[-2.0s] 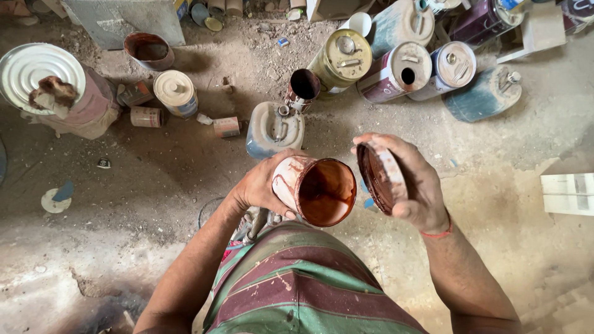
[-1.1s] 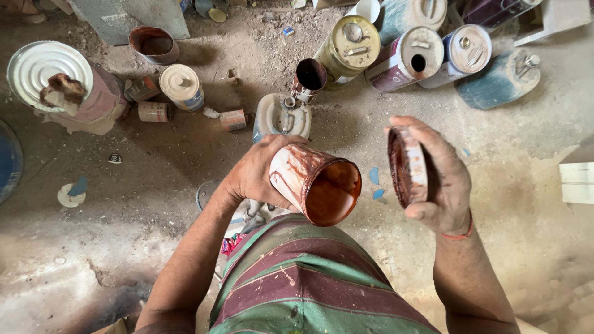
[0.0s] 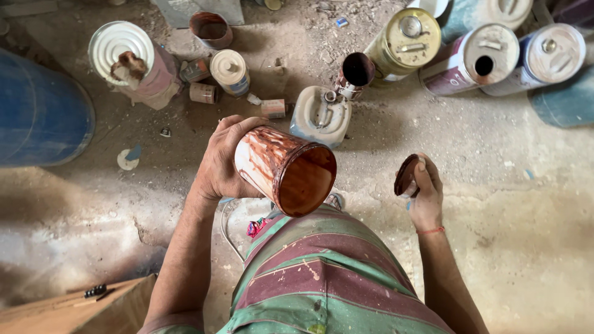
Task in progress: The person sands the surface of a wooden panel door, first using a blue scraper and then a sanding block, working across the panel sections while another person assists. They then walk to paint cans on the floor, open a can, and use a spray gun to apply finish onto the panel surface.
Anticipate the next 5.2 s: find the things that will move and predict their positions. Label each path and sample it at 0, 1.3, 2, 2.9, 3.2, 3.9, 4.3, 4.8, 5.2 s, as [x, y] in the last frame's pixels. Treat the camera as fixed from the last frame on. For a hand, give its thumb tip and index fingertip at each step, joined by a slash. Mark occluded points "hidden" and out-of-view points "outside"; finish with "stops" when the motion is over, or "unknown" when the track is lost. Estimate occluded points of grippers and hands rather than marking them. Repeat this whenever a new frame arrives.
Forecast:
paint-stained spray gun with white cup: [271, 167] [192, 171] [136, 147] [128, 130] [126, 129] [129, 125] [126, 125] [123, 122] [122, 120]
round white spray cup lid: [407, 175] [407, 194] [396, 222] [391, 221] [388, 224] [389, 228] [384, 230] stops
blue air hose: hidden [150, 327] outside outside outside outside outside outside outside
left hand: [273, 189]/[263, 120] [218, 186]/[174, 166] [158, 160]/[121, 149] [149, 145]/[108, 131] [148, 145]/[105, 130] [149, 144]/[108, 125] [148, 144]/[105, 124] [146, 142]/[100, 122] [145, 139]/[96, 123]
right hand: [421, 167]/[417, 155] [396, 174]/[397, 173] [388, 197]/[400, 198] [382, 197]/[396, 198] [378, 198]/[393, 199] [379, 204]/[396, 204] [374, 206]/[392, 205] stops

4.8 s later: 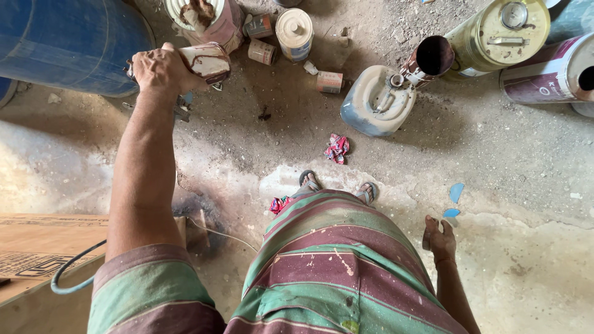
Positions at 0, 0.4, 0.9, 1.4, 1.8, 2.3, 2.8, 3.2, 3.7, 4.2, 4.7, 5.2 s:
paint-stained spray gun with white cup: [195, 67] [194, 64] [195, 64] [195, 62] [196, 65] [198, 113] [295, 197] [341, 216] [337, 227] [288, 265] outside outside
round white spray cup lid: [428, 238] [427, 237] [428, 238] [428, 239] [429, 239] [435, 208] [424, 190] [415, 270] [377, 260] [299, 301] outside outside
blue air hose: [56, 280] [51, 286] [52, 285] [51, 286] [66, 282] [244, 216] [251, 242] [258, 270] [262, 317] outside outside outside
left hand: [213, 92]/[173, 62] [213, 89]/[169, 63] [212, 90]/[168, 61] [212, 90]/[168, 59] [209, 91]/[169, 62] [218, 141]/[191, 94] [302, 228]/[288, 155] [352, 251]/[332, 179] [361, 262]/[327, 199] [315, 286]/[266, 247] outside/[204, 328] [209, 332]/outside
right hand: [424, 208]/[442, 213] [423, 208]/[441, 212] [424, 209]/[442, 213] [423, 211]/[443, 213] [424, 213]/[443, 215] [440, 183]/[440, 181] [454, 235]/[432, 138] [417, 321]/[406, 262] [401, 287]/[356, 268] [305, 309]/[268, 303] outside outside

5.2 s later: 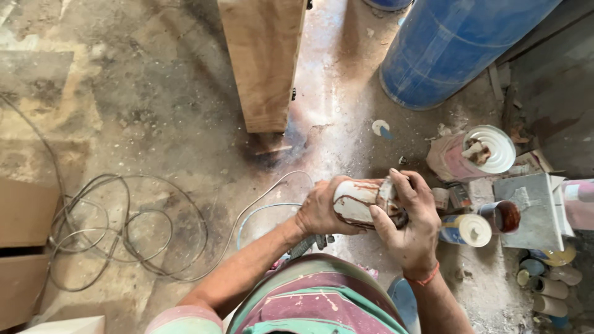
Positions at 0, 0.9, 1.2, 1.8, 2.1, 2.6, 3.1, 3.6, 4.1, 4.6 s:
paint-stained spray gun with white cup: [355, 204] [349, 99] [380, 35] [335, 10] outside [231, 6] [268, 29] outside outside outside
round white spray cup lid: [394, 201] [398, 77] outside outside outside outside [276, 13] outside outside outside
blue air hose: [249, 213] [286, 155] [298, 154] [306, 142] [251, 109] [183, 80] [223, 86] [228, 34] [219, 5] outside
left hand: [364, 229]/[355, 182] [341, 96]/[313, 40] [240, 84]/[238, 72] [156, 144]/[157, 150] [151, 99]/[147, 106] [79, 105]/[74, 117] [98, 63]/[97, 72] [104, 21]/[101, 29] outside outside
right hand: [375, 209]/[394, 171] [340, 160]/[338, 153] [337, 91]/[341, 76] [310, 59]/[316, 44] [256, 15]/[267, 3] [209, 36]/[222, 26] [248, 46]/[262, 41] outside outside outside

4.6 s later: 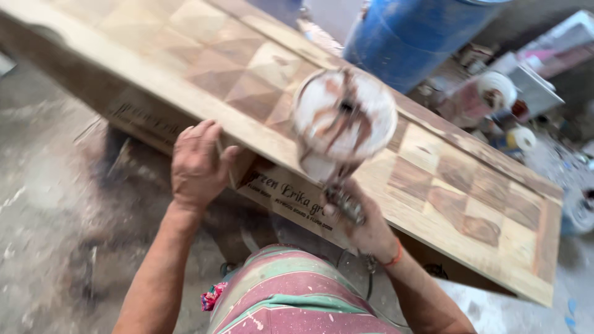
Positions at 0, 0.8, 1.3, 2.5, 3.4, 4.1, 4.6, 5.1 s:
paint-stained spray gun with white cup: [329, 162] [466, 177] [177, 63] outside [327, 217] [396, 193] [202, 65] [160, 7]
round white spray cup lid: [345, 113] [522, 144] outside outside [356, 182] [454, 166] [220, 5] outside
blue air hose: [369, 288] [351, 323] [232, 224] [419, 298] outside [306, 327] [176, 208] [150, 165]
left hand: [235, 150]/[218, 127] [275, 155]/[275, 124] [211, 144]/[215, 125] [259, 162]/[270, 128] [237, 152]/[243, 122] [254, 158]/[264, 129] [110, 96]/[97, 66] [99, 69]/[91, 41]
right hand: [328, 214]/[327, 192] [413, 218]/[422, 208] [188, 128]/[208, 86] [570, 259]/[586, 258] [325, 256]/[334, 229] [355, 230]/[365, 216] [179, 116]/[204, 93] [146, 66]/[169, 44]

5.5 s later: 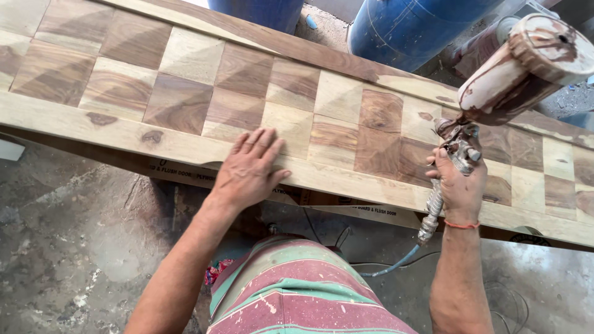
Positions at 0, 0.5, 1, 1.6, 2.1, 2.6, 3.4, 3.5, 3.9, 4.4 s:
paint-stained spray gun with white cup: [483, 104] [376, 132] [270, 104] outside outside outside outside [36, 101] outside outside
round white spray cup lid: [554, 46] [424, 77] [297, 42] hidden hidden outside outside outside outside hidden
blue air hose: [394, 265] [331, 296] [252, 263] [152, 175] [158, 158] [208, 182] [137, 199] [147, 207] [137, 193] [154, 165]
left hand: [289, 172]/[279, 137] [226, 153]/[223, 118] [188, 161]/[181, 122] [138, 150]/[123, 113] [118, 137]/[103, 101] [84, 138]/[59, 106] outside outside outside outside
right hand: [435, 147]/[438, 140] [345, 184]/[353, 164] [247, 162]/[263, 136] [38, 36]/outside [43, 33]/outside [159, 42]/[170, 23] [49, 143]/[25, 89] [72, 152]/[49, 101] [45, 151]/[34, 96] [58, 45]/[54, 6]

